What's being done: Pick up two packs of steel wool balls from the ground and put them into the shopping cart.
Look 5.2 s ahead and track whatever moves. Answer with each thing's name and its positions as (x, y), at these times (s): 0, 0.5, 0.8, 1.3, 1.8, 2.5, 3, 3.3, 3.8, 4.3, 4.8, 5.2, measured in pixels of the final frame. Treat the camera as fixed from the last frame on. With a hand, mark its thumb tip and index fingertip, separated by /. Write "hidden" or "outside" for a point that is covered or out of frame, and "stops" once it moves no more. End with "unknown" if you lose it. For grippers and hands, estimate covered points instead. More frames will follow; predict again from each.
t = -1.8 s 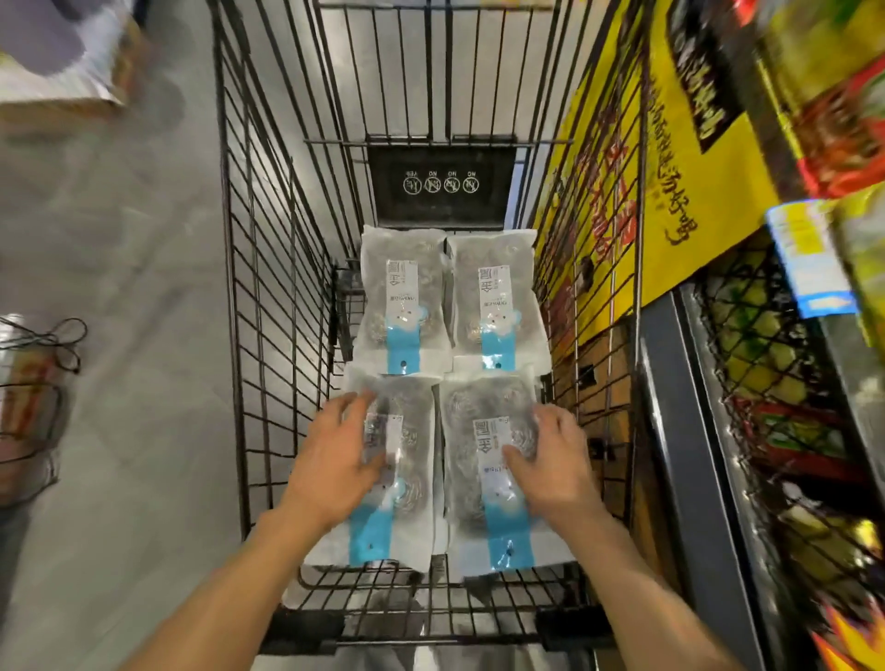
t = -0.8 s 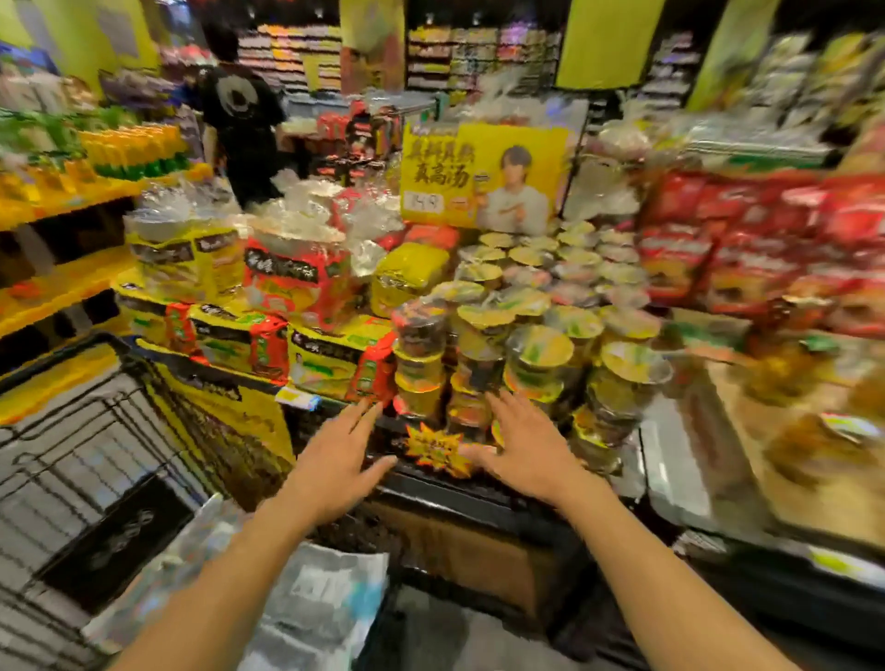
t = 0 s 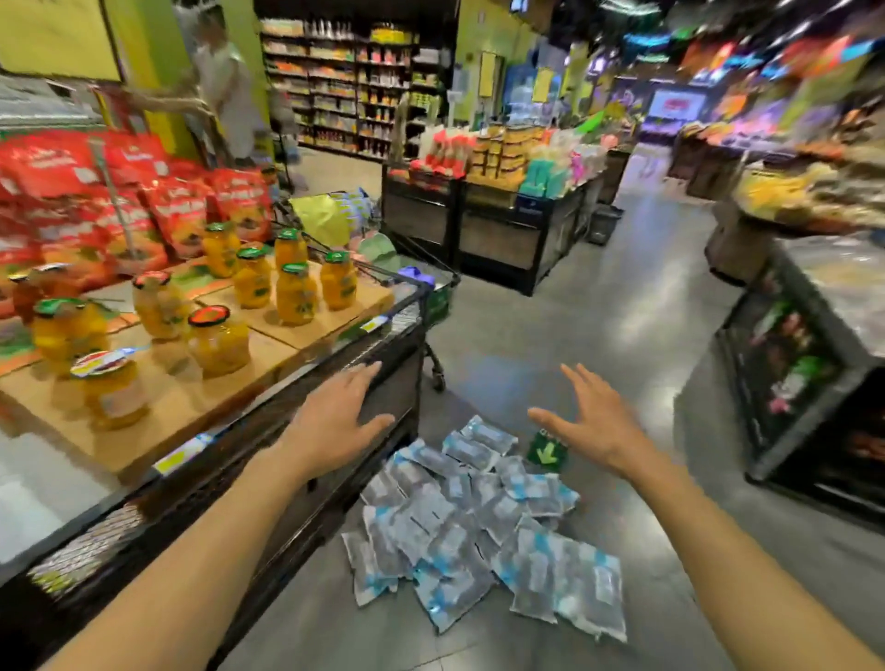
steel wool pack with blue stripe: (536, 571) (536, 571) (536, 571) (536, 571) (536, 571) (536, 571) (536, 571) (540, 574) (534, 578) (548, 591) (551, 575) (551, 577)
left hand: (395, 411)/(377, 355) (525, 361)/(519, 319) (541, 338)/(540, 305) (572, 346)/(571, 321) (618, 392)/(611, 371) (582, 529)/(576, 509) (562, 540)/(562, 517) (538, 546)/(527, 525) (530, 552)/(512, 544) (559, 582)/(549, 565) (557, 554)/(556, 558) (560, 572)/(559, 564)
right hand: (524, 405)/(561, 362) (650, 394)/(695, 371) (638, 350)/(687, 340) (657, 352)/(699, 349) (680, 413)/(701, 401) (610, 541)/(627, 528) (604, 560)/(621, 553) (606, 588)/(625, 591) (594, 589)/(596, 589) (588, 585)/(592, 582) (589, 573)/(594, 570) (587, 575)/(594, 575)

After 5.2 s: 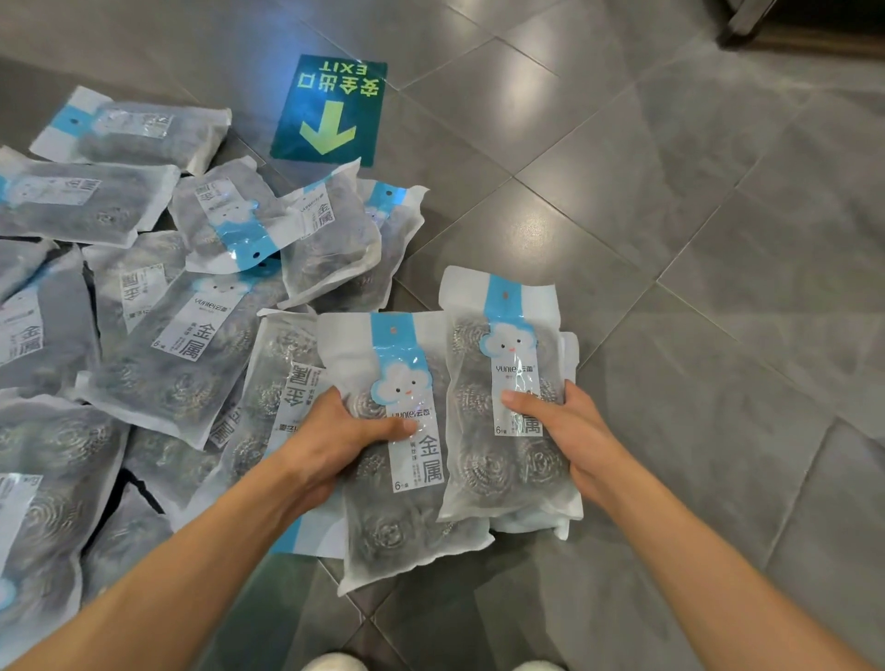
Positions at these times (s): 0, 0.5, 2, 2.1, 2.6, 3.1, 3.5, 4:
steel wool pack with blue stripe: (401, 445) (339, 338) hidden hidden hidden hidden hidden hidden
steel wool pack with blue stripe: (506, 394) (536, 323) hidden hidden hidden hidden hidden hidden
left hand: (415, 440)/(408, 405) (354, 336)/(339, 296) unknown
right hand: (498, 399)/(512, 381) (533, 344)/(554, 313) unknown

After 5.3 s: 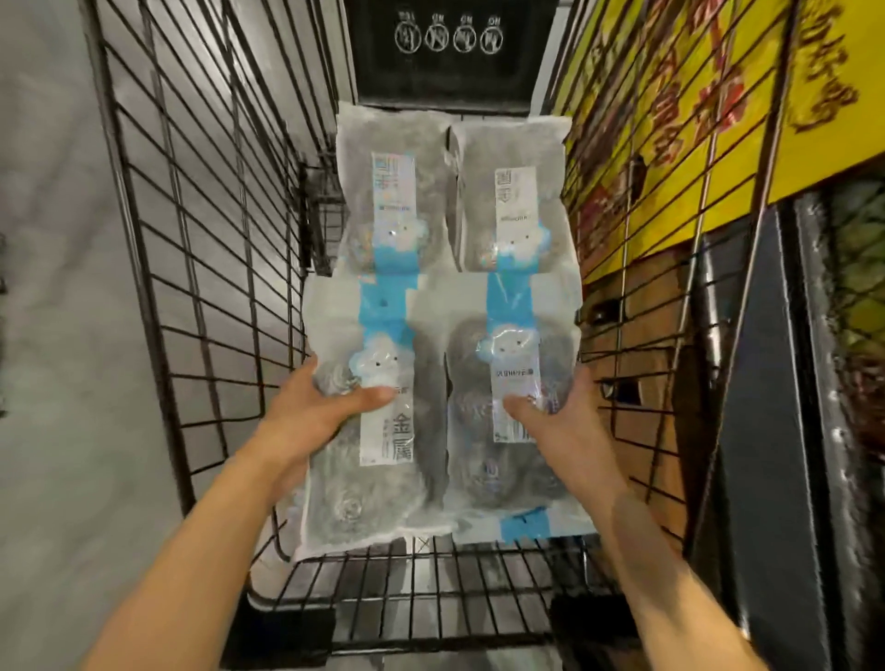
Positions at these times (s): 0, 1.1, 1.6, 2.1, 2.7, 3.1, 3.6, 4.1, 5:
right hand: (509, 408)/(537, 375) (802, 487)/outside unknown

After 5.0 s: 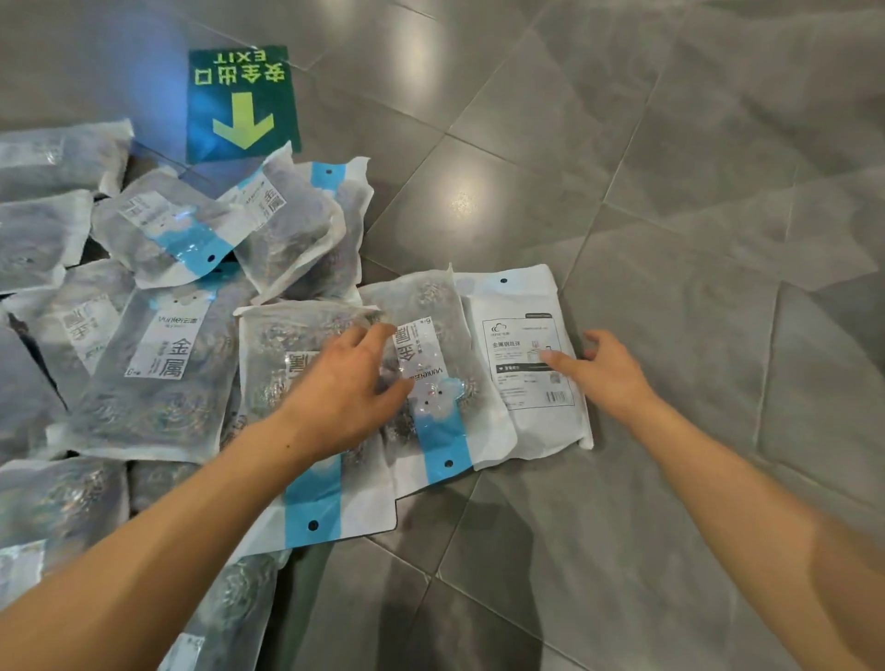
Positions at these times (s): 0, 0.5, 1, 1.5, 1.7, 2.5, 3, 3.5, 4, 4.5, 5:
steel wool pack with blue stripe: (434, 376) (433, 376) (476, 383) (449, 376) (392, 365) hidden hidden hidden hidden hidden hidden
steel wool pack with white back label: (528, 362) (523, 371) (567, 376) (570, 351) (612, 304) hidden hidden hidden hidden hidden hidden
left hand: (413, 379)/(394, 326) (422, 364)/(388, 345) (475, 350)/(445, 354) (444, 345)/(444, 328) (384, 320)/(378, 296) unknown
right hand: (539, 353)/(582, 336) (508, 368)/(511, 359) (550, 369)/(552, 354) (564, 354)/(570, 329) (606, 316)/(604, 281) unknown

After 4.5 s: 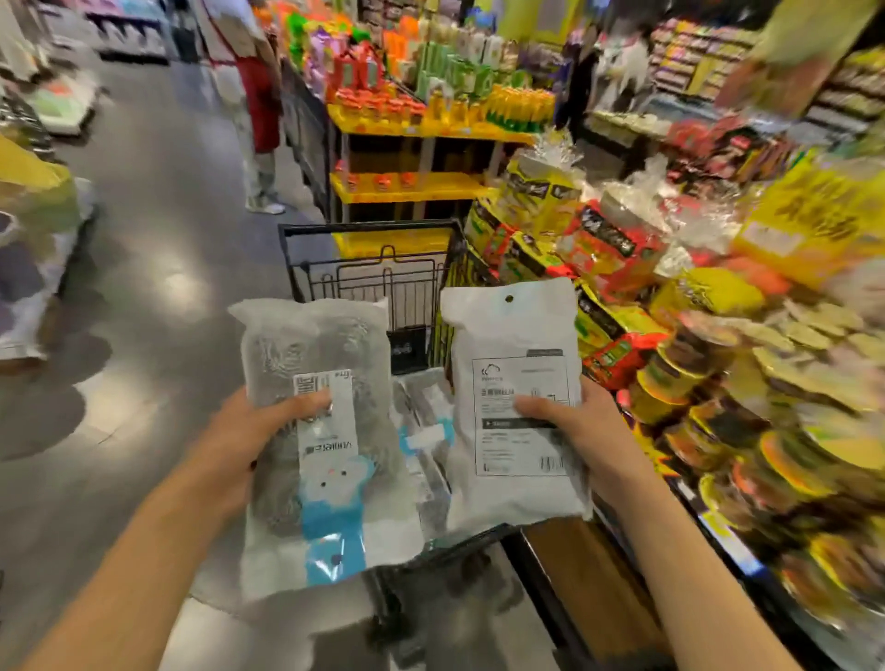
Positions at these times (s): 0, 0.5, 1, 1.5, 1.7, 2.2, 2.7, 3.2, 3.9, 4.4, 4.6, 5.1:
steel wool pack with blue stripe: (328, 443) (395, 378) (388, 397) (391, 414) (391, 420) (384, 423) (392, 429) (392, 429) hidden hidden hidden hidden
steel wool pack with white back label: (516, 404) (503, 344) (459, 368) (456, 360) (433, 370) (436, 392) (444, 400) (444, 400) hidden hidden hidden hidden
left hand: (328, 403)/(326, 382) (407, 334)/(399, 330) (396, 363)/(390, 361) (400, 385)/(389, 385) (397, 392)/(386, 389) (388, 390)/(360, 398) (417, 379)/(397, 361) (481, 353)/(493, 307) outside unknown
right hand: (516, 400)/(521, 377) (505, 337)/(506, 328) (455, 359)/(461, 355) (459, 365)/(464, 359) (440, 387)/(447, 374) (417, 398)/(431, 380) (444, 381)/(454, 363) (519, 369)/(558, 348) unknown

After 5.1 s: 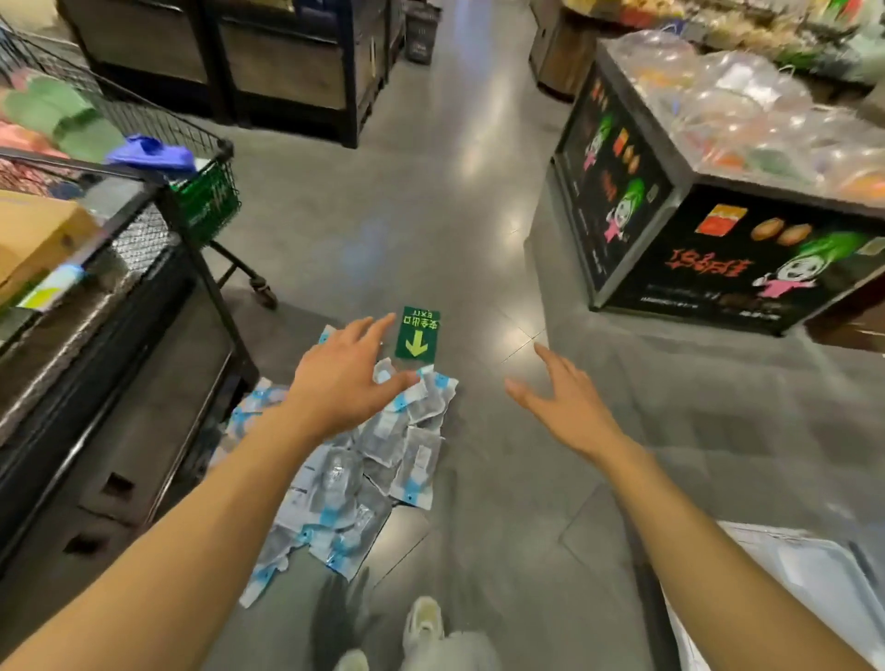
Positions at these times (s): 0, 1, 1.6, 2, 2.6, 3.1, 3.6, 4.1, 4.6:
steel wool pack with blue stripe: (383, 433) (383, 433) (382, 433) (385, 434) (384, 442) (379, 396) (416, 127) outside outside
steel wool pack with blue stripe: (416, 466) (416, 466) (413, 466) (414, 468) (422, 465) (445, 414) (572, 178) (708, 34) (760, 52)
left hand: (419, 369)/(389, 308) (390, 436)/(371, 415) (384, 427)/(364, 415) (389, 429)/(379, 430) (383, 443)/(383, 431) (382, 402)/(373, 386) (426, 133)/(403, 100) outside outside
right hand: (506, 382)/(535, 343) (425, 443)/(434, 433) (420, 458)/(424, 459) (418, 457)/(420, 454) (425, 455)/(430, 448) (440, 408)/(453, 394) (574, 153)/(576, 133) outside (787, 17)/outside

